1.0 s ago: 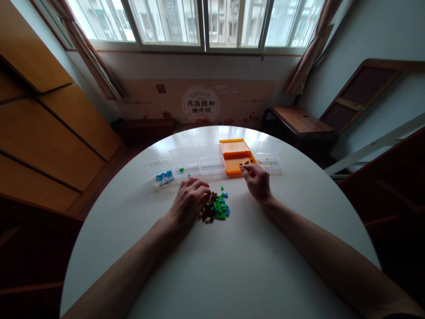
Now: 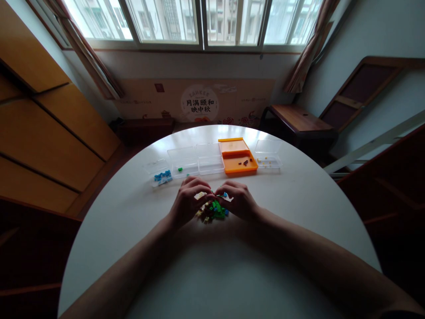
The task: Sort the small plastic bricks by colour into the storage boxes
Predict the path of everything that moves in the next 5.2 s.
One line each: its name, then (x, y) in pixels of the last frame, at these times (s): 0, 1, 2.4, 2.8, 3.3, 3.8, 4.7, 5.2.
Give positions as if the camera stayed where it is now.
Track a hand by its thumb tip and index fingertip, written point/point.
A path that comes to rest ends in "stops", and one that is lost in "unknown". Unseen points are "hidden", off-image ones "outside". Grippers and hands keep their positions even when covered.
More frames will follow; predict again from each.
small brown brick: (214, 196) (242, 165) hidden hidden hidden hidden hidden hidden
small brown brick: hidden hidden (211, 195) (241, 164) hidden hidden hidden hidden
small brown brick: hidden hidden hidden hidden hidden hidden (210, 196) (233, 169)
left hand: (215, 196)/(211, 197) (204, 198)/(212, 194) (209, 194)/(208, 195) (207, 198)/(206, 198) (201, 194)/(204, 194) (202, 200)/(210, 200) (209, 193)/(210, 194) (206, 193)/(206, 193)
right hand: (215, 199)/(216, 199) (247, 165)/(244, 166) (213, 195)/(211, 195) (245, 165)/(243, 163) (246, 164)/(244, 162) (243, 168)/(239, 166) (212, 196)/(213, 198) (234, 171)/(232, 173)

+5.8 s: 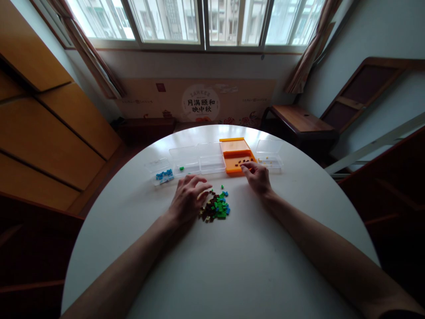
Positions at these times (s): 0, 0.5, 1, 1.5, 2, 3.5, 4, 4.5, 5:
small brown brick: hidden hidden hidden (214, 190) (245, 161) hidden hidden hidden hidden
right hand: (243, 166)/(239, 166) (235, 173)/(233, 174) (222, 185)/(219, 185) (217, 189)/(215, 190) (248, 158)/(246, 158) (225, 193)/(219, 192) (225, 194)/(218, 194) (223, 196)/(217, 195) (226, 182)/(226, 185)

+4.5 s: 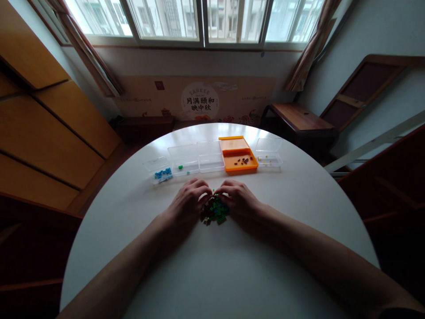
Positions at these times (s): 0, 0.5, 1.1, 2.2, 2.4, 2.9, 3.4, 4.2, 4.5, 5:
small brown brick: hidden (220, 182) (249, 157) hidden hidden hidden hidden hidden hidden hidden
small brown brick: hidden hidden hidden hidden hidden (211, 190) (240, 158) hidden hidden hidden
left hand: (211, 195)/(211, 197) (212, 193)/(208, 195) (207, 195)/(204, 199) (211, 201)/(212, 202) (211, 199)/(212, 201) (210, 190)/(210, 192) (209, 192)/(205, 195) (195, 194)/(203, 193) (199, 194)/(205, 193) (203, 192)/(203, 195)
right hand: (219, 196)/(214, 196) (223, 182)/(222, 185) (250, 156)/(248, 156) (236, 167)/(234, 168) (233, 169)/(230, 170) (214, 190)/(211, 192) (241, 157)/(240, 157) (245, 163)/(243, 161) (235, 172)/(232, 171) (226, 183)/(223, 183)

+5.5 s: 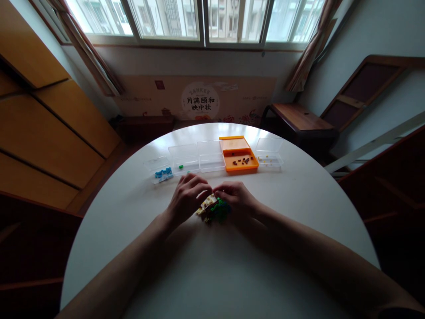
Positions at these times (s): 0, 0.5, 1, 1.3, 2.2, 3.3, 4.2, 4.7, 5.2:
tiny plastic brick: (212, 192) (212, 196) (210, 187) (207, 167) hidden hidden hidden hidden hidden
small green brick: hidden hidden hidden hidden hidden (199, 184) (176, 166) hidden hidden
left hand: (211, 192)/(210, 192) (211, 195)/(207, 197) (186, 192)/(193, 194) (185, 195)/(191, 198) (181, 187)/(187, 190) (197, 185)/(197, 186) (176, 171)/(178, 167) (176, 173)/(176, 172) (199, 187)/(198, 184)
right hand: (216, 193)/(212, 195) (215, 195)/(214, 196) (211, 189)/(211, 190) (208, 168)/(207, 170) (208, 191)/(204, 191) (200, 185)/(200, 184) (213, 187)/(207, 185) (210, 191)/(207, 193) (198, 185)/(200, 187)

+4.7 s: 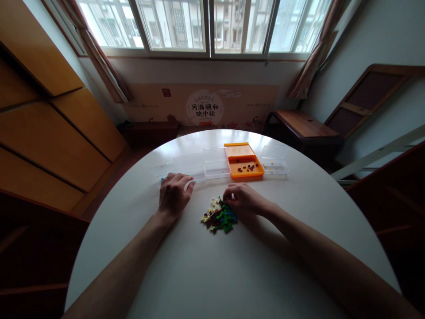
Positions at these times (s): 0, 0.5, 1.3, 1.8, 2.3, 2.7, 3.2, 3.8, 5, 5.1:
small green brick: hidden (218, 193) (200, 181) (186, 173) hidden hidden hidden hidden hidden hidden
small green brick: hidden hidden hidden hidden hidden (218, 196) (205, 183) hidden hidden hidden
left hand: (193, 182)/(193, 181) (218, 197)/(217, 195) (200, 181)/(201, 181) (185, 175)/(186, 173) (205, 187)/(207, 186) (217, 198)/(218, 198) (203, 184)/(203, 184) (198, 180)/(197, 179) (191, 176)/(191, 176) (190, 175)/(190, 175)
right hand: (227, 201)/(224, 203) (218, 196)/(219, 198) (222, 194)/(217, 192) (227, 202)/(220, 200) (228, 201)/(225, 203) (221, 196)/(220, 197) (227, 197)/(222, 195) (228, 197)/(227, 199) stops

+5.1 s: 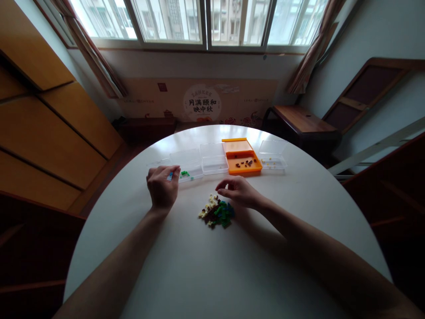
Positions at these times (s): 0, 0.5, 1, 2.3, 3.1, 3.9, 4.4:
long green brick: hidden hidden hidden hidden hidden (209, 188) (187, 173)
left hand: (179, 168)/(179, 168) (184, 171)/(185, 171) (190, 175)/(191, 174) (178, 169)/(177, 168) (191, 177)/(191, 178) (204, 191)/(205, 189) (181, 171)/(180, 172)
right hand: (218, 192)/(216, 193) (227, 215)/(221, 211) (219, 209)/(218, 207) (218, 195)/(218, 191) (222, 211)/(220, 213) (212, 190)/(213, 191) (217, 195)/(215, 194)

